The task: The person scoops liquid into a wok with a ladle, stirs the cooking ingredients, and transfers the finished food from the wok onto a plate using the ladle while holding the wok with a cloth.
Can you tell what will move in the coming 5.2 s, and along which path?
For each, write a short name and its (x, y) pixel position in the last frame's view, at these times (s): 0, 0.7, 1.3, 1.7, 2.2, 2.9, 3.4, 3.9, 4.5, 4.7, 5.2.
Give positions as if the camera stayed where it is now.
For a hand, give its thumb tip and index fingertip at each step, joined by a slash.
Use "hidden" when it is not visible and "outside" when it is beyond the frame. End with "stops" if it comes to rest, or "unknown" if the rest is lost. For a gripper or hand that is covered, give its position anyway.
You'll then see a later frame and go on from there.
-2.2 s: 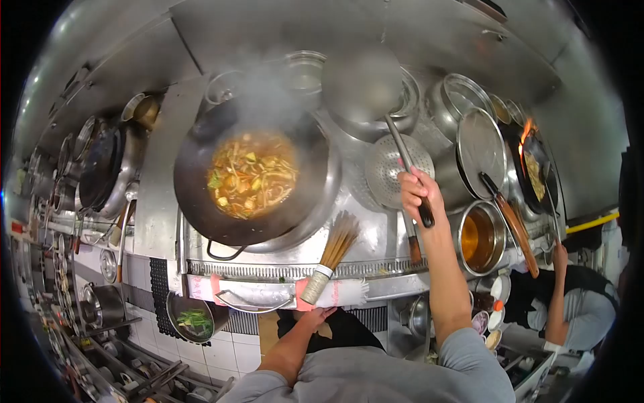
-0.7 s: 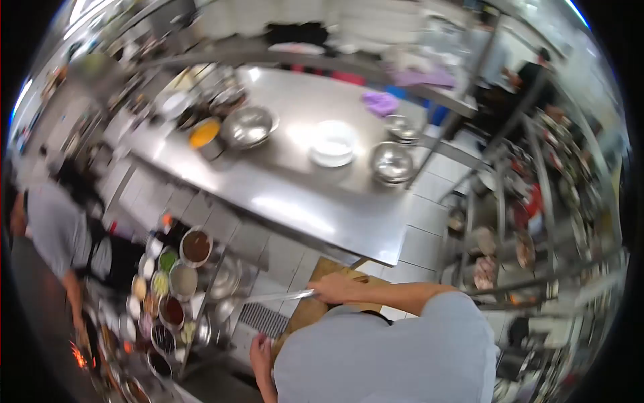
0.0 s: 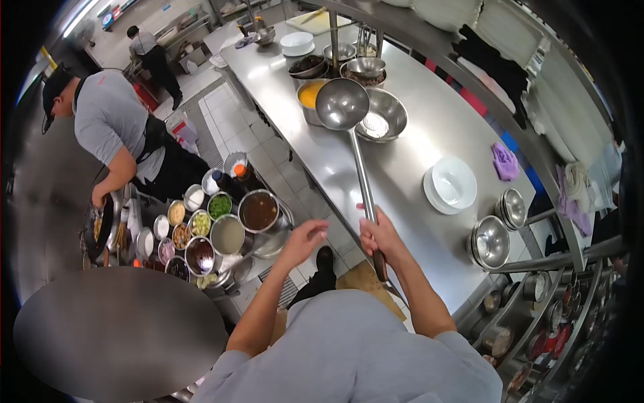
steel ladle with wooden grip: (357, 156) (327, 106) (286, 119) (298, 103) (319, 108) (324, 116) (328, 102) (336, 97) (321, 110) (319, 110) (319, 104)
left hand: (324, 234)/(326, 225) (316, 167)/(320, 164) (323, 242)/(322, 232) (302, 265)/(300, 255) (267, 267)/(269, 257) (278, 249)/(278, 241) (278, 253)/(279, 245) (275, 258)/(276, 248) (271, 258)/(271, 248) (269, 258)/(269, 249) (266, 256)/(267, 247)
right hand: (360, 223)/(358, 213) (339, 150)/(337, 142) (323, 159)/(305, 151) (323, 143)/(308, 133) (321, 137)/(327, 137) (331, 146)/(335, 144) (339, 116)/(340, 120) (339, 130)/(343, 128) (320, 134)/(327, 135) (319, 134)/(325, 134) (326, 117)/(331, 121)

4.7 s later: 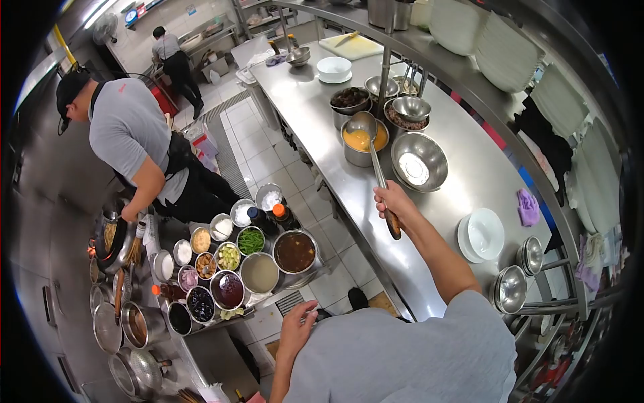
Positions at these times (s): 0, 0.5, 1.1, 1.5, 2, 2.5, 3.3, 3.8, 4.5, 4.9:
steel ladle with wooden grip: (376, 163) (379, 159) (381, 154) (372, 166) (390, 155) (394, 158) outside outside outside outside
left hand: (316, 312)/(315, 302) (313, 310)/(313, 301) (310, 308)/(310, 298) (309, 310)/(309, 300) (323, 303)/(323, 293) (336, 318)/(332, 308) outside outside outside outside
right hand: (375, 190)/(380, 189) (385, 174)/(390, 180) (390, 171)/(392, 176) (389, 180)/(381, 182) (414, 176)/(402, 177) (411, 172)/(396, 172) outside outside outside outside

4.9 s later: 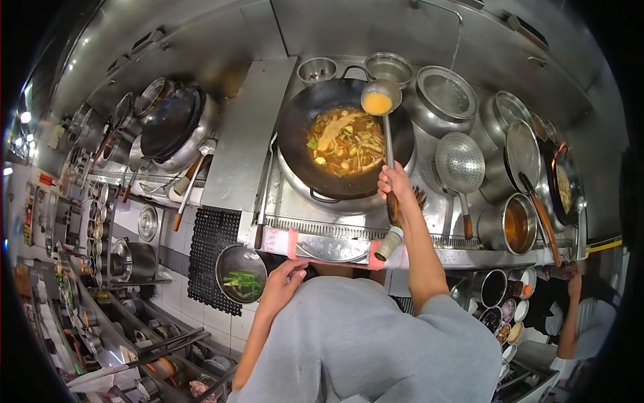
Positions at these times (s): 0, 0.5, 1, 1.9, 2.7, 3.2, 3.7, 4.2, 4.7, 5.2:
steel ladle with wooden grip: (387, 136) (377, 184) (376, 169) (386, 194) (374, 185) (364, 169) (372, 161) (359, 146) (352, 177) (355, 189)
left hand: (303, 274)/(305, 262) (319, 269)/(323, 257) (313, 273)/(318, 260) (325, 270)/(331, 260) (317, 272)/(320, 260) (310, 274)/(313, 263) (310, 274)/(314, 262) (305, 277)/(309, 266) (312, 272)/(318, 262) (315, 274)/(321, 264)
right hand: (384, 166)/(386, 165) (392, 215)/(382, 208) (375, 206)/(375, 200) (398, 235)/(392, 225) (389, 225)/(382, 213) (367, 202)/(368, 197) (378, 191)/(372, 183) (353, 170)/(356, 171) (361, 208)/(358, 201) (368, 244)/(372, 221)

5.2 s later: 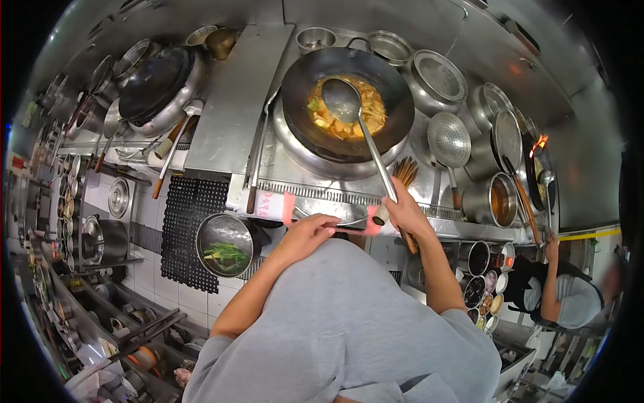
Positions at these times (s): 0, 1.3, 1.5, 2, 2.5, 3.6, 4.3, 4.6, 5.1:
steel ladle with wooden grip: (371, 146) (467, 66) (465, 65) (454, 52) (471, 68) (462, 62) (456, 104) (449, 166) (446, 195)
left hand: (332, 232)/(336, 221) (342, 222)/(342, 212) (349, 219)/(348, 209) (350, 219)/(349, 209) (349, 216)/(348, 207) (346, 220)/(346, 210) (350, 230)/(350, 220) (365, 232)/(365, 223) (363, 236)/(365, 226)
right hand: (385, 200)/(386, 179) (471, 72)/(472, 77) (475, 72)/(477, 77) (453, 72)/(452, 72) (470, 80)/(473, 84) (465, 88)/(469, 80) (445, 150)/(462, 136) (431, 215)/(449, 202) (397, 256)/(395, 256)

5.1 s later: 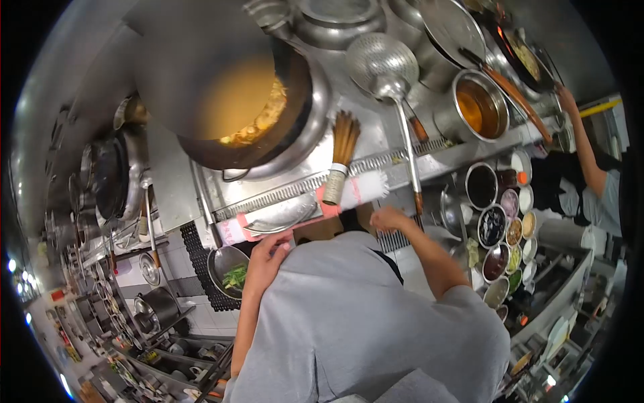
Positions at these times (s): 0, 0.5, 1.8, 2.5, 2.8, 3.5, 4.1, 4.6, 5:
pink cloth: (297, 226) (297, 226) (297, 226) (302, 233) (250, 267) (239, 289) (273, 288) (289, 256) (289, 258)
left hand: (287, 246)/(289, 233) (257, 278)/(256, 266) (258, 281)/(258, 270) (287, 269)/(287, 258) (314, 268)/(314, 261) (277, 257)/(274, 251) (277, 276)/(290, 262) (299, 259)/(306, 255) (277, 261)/(291, 256)
right hand: (374, 226)/(375, 225) (349, 202)/(346, 205) (345, 205)/(345, 208) (326, 232)/(329, 218) (323, 251)/(320, 247) (295, 270)/(291, 267) (264, 243)/(255, 243) (311, 272)/(320, 270) (314, 266)/(315, 254)

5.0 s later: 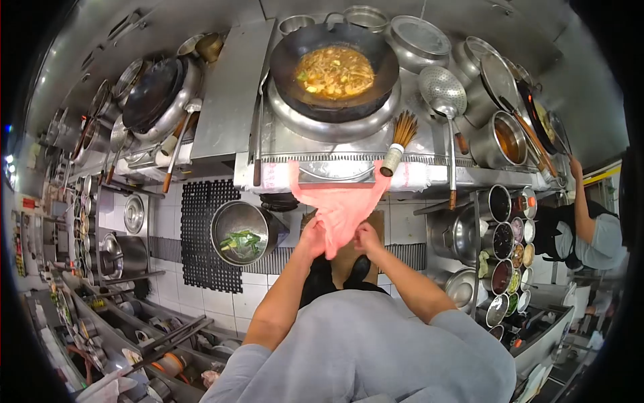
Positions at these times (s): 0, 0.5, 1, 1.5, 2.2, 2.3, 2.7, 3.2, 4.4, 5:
steel ladle with wooden grip: (451, 145) (451, 145) (451, 145) (451, 145) (451, 145) (451, 145) (451, 145) (449, 143) (439, 48) (428, 13)
pink cloth: (340, 208) (336, 197) (347, 206) (338, 192) stops
left hand: (318, 215)/(332, 214) (345, 230)/(341, 230) (341, 216)/(348, 221) (283, 310)/(281, 308) (282, 238)/(279, 234) (267, 213)/(262, 209) (259, 183)/(250, 178) (270, 190)/(267, 184) (321, 225)/(319, 219) (316, 210)/(314, 203)
right hand: (350, 232)/(352, 223) (335, 213)/(333, 213) (363, 234)/(353, 233) (415, 282)/(414, 281) (412, 258)/(411, 255) (412, 261)/(413, 258) (426, 240)/(433, 233) (445, 188)/(450, 187) (440, 71)/(447, 70) (436, 20)/(437, 24)

